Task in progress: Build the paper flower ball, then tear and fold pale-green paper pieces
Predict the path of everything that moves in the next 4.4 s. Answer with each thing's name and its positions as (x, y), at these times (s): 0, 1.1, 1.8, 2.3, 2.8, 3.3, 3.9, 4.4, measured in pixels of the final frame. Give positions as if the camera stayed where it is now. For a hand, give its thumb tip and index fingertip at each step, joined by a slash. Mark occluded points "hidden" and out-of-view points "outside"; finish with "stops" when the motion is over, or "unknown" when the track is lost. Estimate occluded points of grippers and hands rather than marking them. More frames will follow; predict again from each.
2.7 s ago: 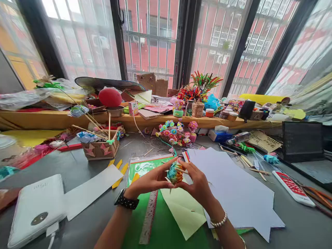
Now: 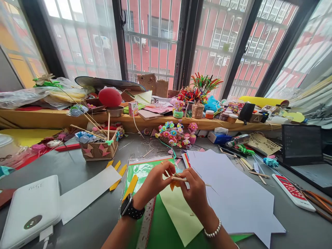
multicolored paper flower ball: (175, 182) (174, 188) (173, 195) (174, 194) stops
left hand: (176, 175)/(175, 175) (173, 178)/(172, 181) (173, 182)/(170, 184) (175, 185)/(173, 184) (176, 184)/(172, 182) (176, 183)/(173, 181) (175, 180)/(173, 181) (176, 180)/(172, 181)
right hand: (181, 177)/(177, 179) (178, 180)/(173, 176) (176, 183)/(171, 180) (177, 182)/(177, 182) (178, 182)/(177, 182) stops

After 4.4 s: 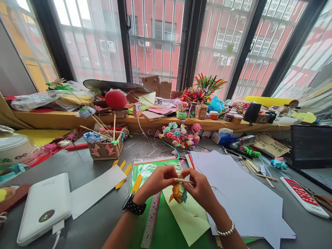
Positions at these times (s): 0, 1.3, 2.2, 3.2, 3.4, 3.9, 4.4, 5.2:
multicolored paper flower ball: (178, 192) (178, 191) (178, 193) (178, 192) (179, 193) (179, 182) (181, 178) (179, 178)
thin wooden stick: (192, 183) (194, 184) (193, 184) (192, 184) (194, 184) (194, 178) stops
left hand: (180, 181)/(176, 181) (179, 182)/(176, 181) (178, 182)/(176, 181) (179, 180)/(176, 183) (179, 181)/(177, 183) (179, 175)/(179, 171) stops
right hand: (185, 182)/(181, 179) (188, 184)/(180, 179) (183, 183)/(179, 181) (185, 184)/(180, 183) (185, 183)/(180, 183) (187, 176)/(184, 175) (189, 173)/(188, 168) (189, 175)/(184, 170)

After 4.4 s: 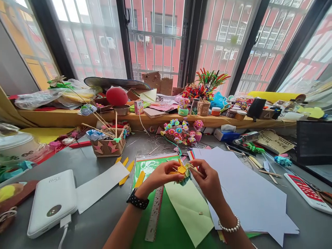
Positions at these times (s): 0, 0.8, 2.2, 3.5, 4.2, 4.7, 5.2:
multicolored paper flower ball: (183, 174) (181, 175) (179, 173) (183, 173) (184, 173) (182, 171) (180, 168)
left hand: (185, 178)/(184, 170) (184, 179)/(183, 169) (183, 176)/(182, 172) (186, 182)/(186, 165) (187, 184)/(187, 161) (182, 177)/(182, 162) (180, 173)/(179, 160)
right hand: (191, 170)/(190, 165) (192, 172)/(186, 167) (190, 173)/(184, 168) (193, 170)/(188, 169) (193, 171)/(191, 173) (195, 172)/(187, 171) (192, 176)/(183, 164)

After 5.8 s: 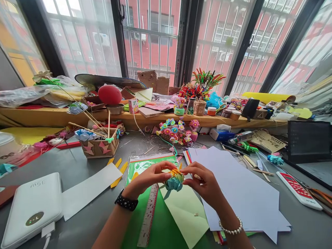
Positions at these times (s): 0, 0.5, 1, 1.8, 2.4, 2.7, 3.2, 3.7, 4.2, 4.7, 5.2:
multicolored paper flower ball: (174, 179) (177, 169) (172, 170) (171, 172) (171, 170) (171, 172) (171, 172) (180, 161) (179, 164) (178, 163) (174, 157)
thin wooden stick: (189, 174) (193, 180) (188, 186) (187, 187) (185, 187) (186, 188) (186, 186) (196, 176) (196, 175) (193, 175) (190, 169)
left hand: (173, 176)/(176, 170) (161, 161)/(174, 156) (169, 156)/(175, 154) (171, 160)/(174, 157) (171, 160)/(171, 160) (172, 161)/(173, 164) (170, 159)/(174, 165) (182, 171)/(174, 147) (182, 179)/(179, 157) (181, 176)/(177, 157) (179, 169)/(170, 156)
right hand: (183, 182)/(180, 173) (181, 180)/(186, 181) (174, 184)/(173, 183) (177, 181)/(173, 182) (173, 183)/(170, 184) (175, 181)/(172, 182) (175, 181)/(172, 182) (186, 171)/(185, 173) (186, 173)/(185, 176) (185, 172)/(183, 176) (188, 166)/(180, 169)

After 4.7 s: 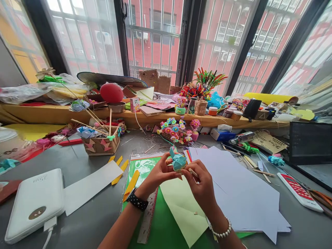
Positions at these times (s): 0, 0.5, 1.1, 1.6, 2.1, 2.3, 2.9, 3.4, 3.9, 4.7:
multicolored paper flower ball: (178, 161) (174, 155) (173, 154) (177, 156) (177, 157) (177, 157) (174, 173) (174, 172) (175, 172) (175, 168)
thin wooden stick: (193, 173) (190, 167) (195, 169) (203, 179) (204, 178) (205, 180) (201, 178) (200, 178) (200, 178) (204, 187)
left hand: (181, 174)/(178, 155) (179, 167)/(171, 154) (179, 166)/(170, 154) (177, 161)/(173, 155) (178, 162)/(175, 152) (174, 164)/(167, 146) (172, 175)/(174, 173) (171, 176)/(171, 178) (169, 175)/(170, 178) (172, 172)/(174, 177)
right hand: (185, 170)/(184, 174) (188, 164)/(180, 167) (182, 164)/(178, 166) (185, 166)/(182, 168) (184, 167)/(181, 169) (180, 169)/(177, 171) (175, 173)/(174, 177) (174, 175)/(176, 180) (175, 175)/(175, 179) (176, 172)/(177, 178)

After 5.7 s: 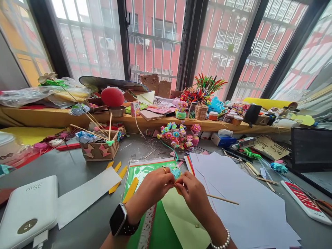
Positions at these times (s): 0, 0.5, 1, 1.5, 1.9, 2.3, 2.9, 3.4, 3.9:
multicolored paper flower ball: (176, 175) (175, 172) (176, 168) (177, 171) stops
thin wooden stick: (207, 195) (207, 194) (208, 193) (209, 192) (211, 196) (210, 198) (207, 190) (203, 186) (205, 187)

